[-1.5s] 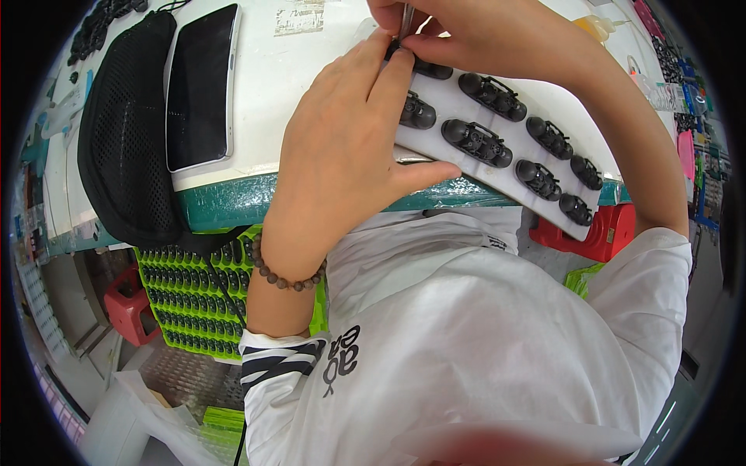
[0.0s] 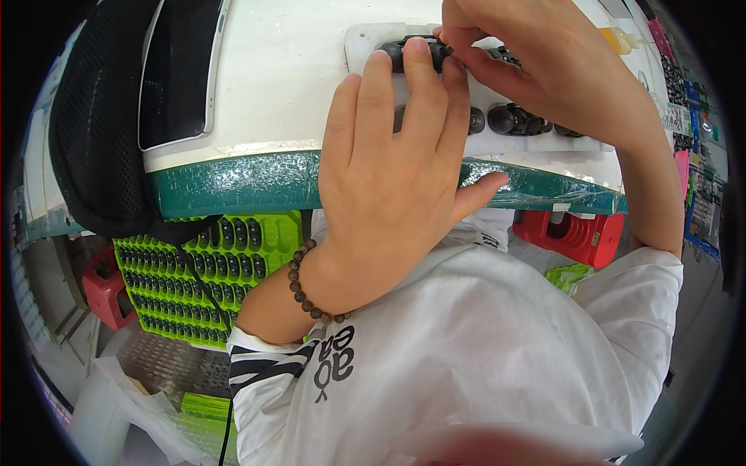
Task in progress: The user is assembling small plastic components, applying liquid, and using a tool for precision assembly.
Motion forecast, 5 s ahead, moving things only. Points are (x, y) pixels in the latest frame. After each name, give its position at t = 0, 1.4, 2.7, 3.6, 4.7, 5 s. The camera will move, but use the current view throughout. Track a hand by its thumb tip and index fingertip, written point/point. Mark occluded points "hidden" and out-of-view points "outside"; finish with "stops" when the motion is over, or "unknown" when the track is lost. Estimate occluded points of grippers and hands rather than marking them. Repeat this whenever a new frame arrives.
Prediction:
long thin silver rod tool: (464, 40) (604, 49) (600, 40) (594, 36) (580, 21) (574, 20)
left hand: (468, 172)/(446, 76) (480, 131)/(434, 56) (468, 144)/(447, 64) (487, 165)/(477, 74) (498, 163)/(498, 85) (501, 153)/(498, 78)
right hand: (465, 53)/(482, 33) (552, 92)/(597, 84) (524, 64)/(543, 65) (534, 70)/(535, 51) (527, 67)/(524, 39) (528, 69)/(523, 39)

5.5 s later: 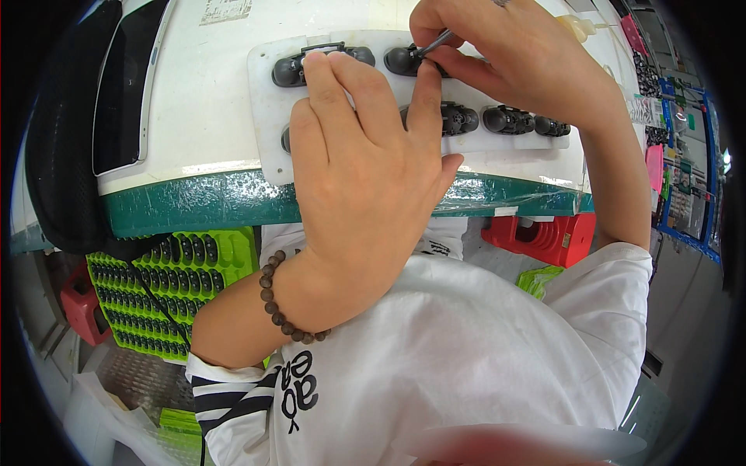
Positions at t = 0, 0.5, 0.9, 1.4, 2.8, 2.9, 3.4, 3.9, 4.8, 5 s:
long thin silver rod tool: (495, 3) (464, 5) (588, 44) (567, 53) (516, 11) (516, 10) (493, 22) (473, 33) (455, 35) (460, 21)
left hand: (428, 152)/(419, 78) (422, 152)/(419, 71) (445, 146)/(422, 64) (439, 142)/(411, 58) (444, 152)/(411, 68) (443, 150)/(408, 69) (454, 156)/(416, 75) (459, 166)/(430, 85) (462, 156)/(421, 76) (461, 144)/(418, 67)
right hand: (446, 63)/(438, 35) (425, 48)/(425, 25) (506, 33)/(532, 20) (489, 64)/(502, 37) (463, 63)/(458, 38) (461, 64)/(457, 38) (463, 67)/(457, 39) (455, 66)/(454, 37) (440, 64)/(439, 38) (432, 26)/outside

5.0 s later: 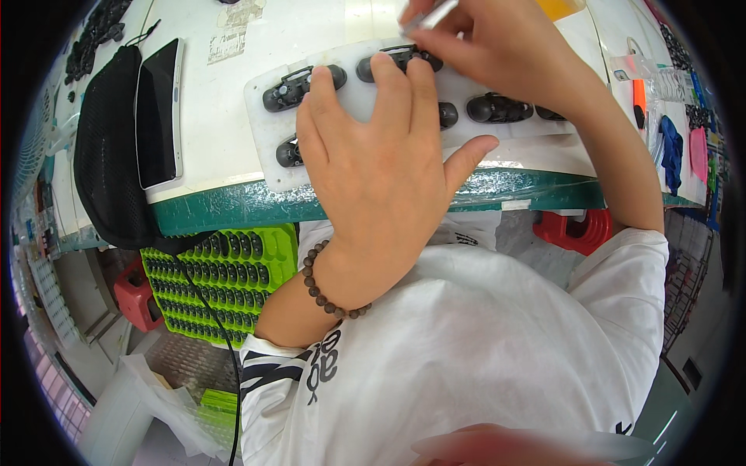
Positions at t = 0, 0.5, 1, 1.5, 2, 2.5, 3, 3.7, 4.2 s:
long thin silver rod tool: (441, 12) (584, 30) (589, 36) (517, 33) (519, 27) (540, 20) (534, 18) stops
left hand: (474, 139)/(412, 66) (483, 160)/(416, 84) (490, 163)/(449, 58) (485, 161)/(463, 78) (486, 157)/(467, 81) (477, 152)/(465, 81) (470, 150)/(461, 80) (467, 152)/(462, 84) (460, 151)/(461, 84)
right hand: (414, 24)/outside (565, 61)/(588, 39) (567, 67)/(595, 47) (496, 59)/(495, 28) (491, 55)/(516, 33) (490, 68)/(480, 43) (486, 63)/(477, 42) (484, 66)/(479, 43) (475, 65)/(474, 44)

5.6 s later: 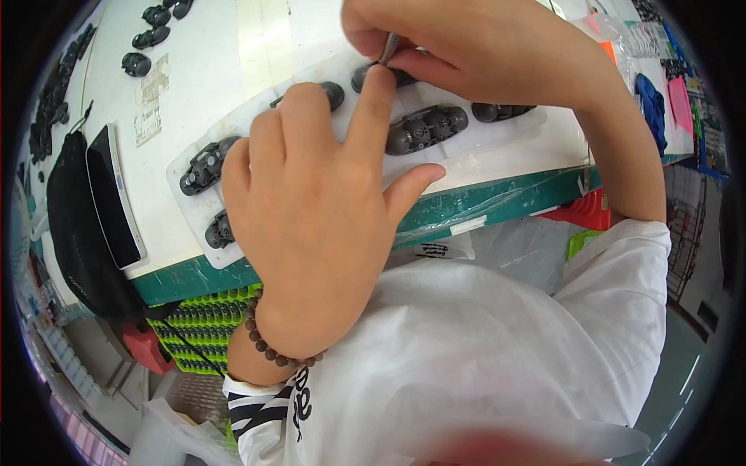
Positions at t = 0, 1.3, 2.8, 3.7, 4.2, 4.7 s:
long thin silver rod tool: (390, 43) outside (495, 2) outside (450, 26) (440, 28)
left hand: (419, 168)/(379, 72) (433, 164)/(369, 76) (434, 164)/(377, 83) (432, 169)/(401, 88) (447, 167)/(405, 84) (441, 161)/(404, 81)
right hand: (400, 69)/(389, 36) (403, 65)/(396, 24) (419, 52)/(414, 11) (452, 56)/(466, 18) (416, 60)/(436, 31) (452, 51)/(417, 30)

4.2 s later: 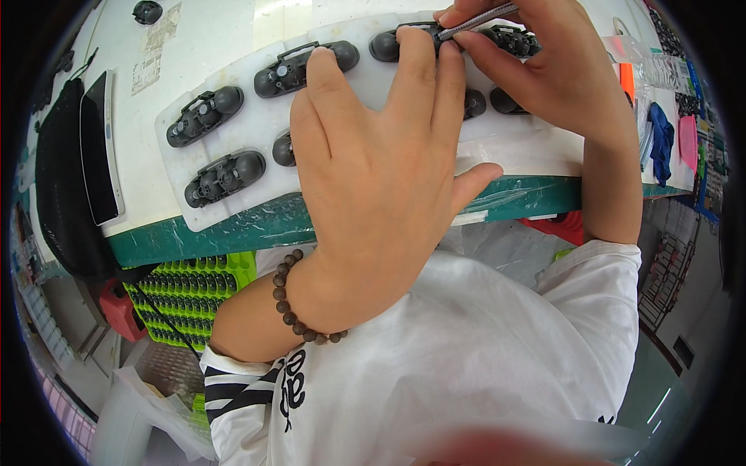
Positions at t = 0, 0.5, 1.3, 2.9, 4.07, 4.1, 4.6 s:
long thin silver rod tool: (507, 9) (485, 13) outside (560, 9) (553, 4) (553, 4) outside
left hand: (462, 158)/(436, 63) (456, 152)/(435, 60) (453, 143)/(423, 58) (486, 154)/(476, 59) (458, 93)/(470, 56) (455, 89)/(470, 56) (449, 84)/(467, 57)
right hand: (461, 36)/(495, 9) (492, 40)/(463, 9) (448, 17)/outside (544, 42)/(573, 12) (513, 52)/(507, 28) (515, 54)/(508, 29) (486, 15)/outside

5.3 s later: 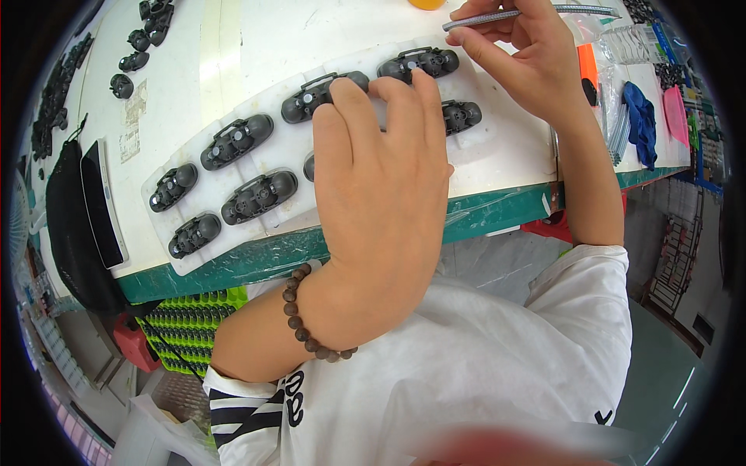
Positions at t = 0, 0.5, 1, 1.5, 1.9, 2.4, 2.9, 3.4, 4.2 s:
white tray holding black plastic parts: (303, 146) (303, 146) (303, 146) (303, 146) (303, 146) (303, 146) (303, 146) (303, 146) (309, 131)
long thin silver rod tool: (533, 10) (532, 13) (532, 24) (515, 22) (508, 21) (456, 37) (507, 7) outside outside
left hand: (419, 157)/(413, 88) (435, 165)/(414, 88) (446, 166)/(439, 91) (447, 164)/(434, 87) (440, 162)/(419, 86) (438, 156)/(416, 82) (458, 157)/(423, 92) (479, 156)/(444, 85) (489, 129)/(463, 89)
right hand: (457, 33)/outside (458, 38)/(467, 3) (472, 64)/(493, 40) (462, 67)/(463, 57) (461, 67)/(441, 48) (442, 60)/(429, 40) (466, 22)/outside (471, 12)/outside outside

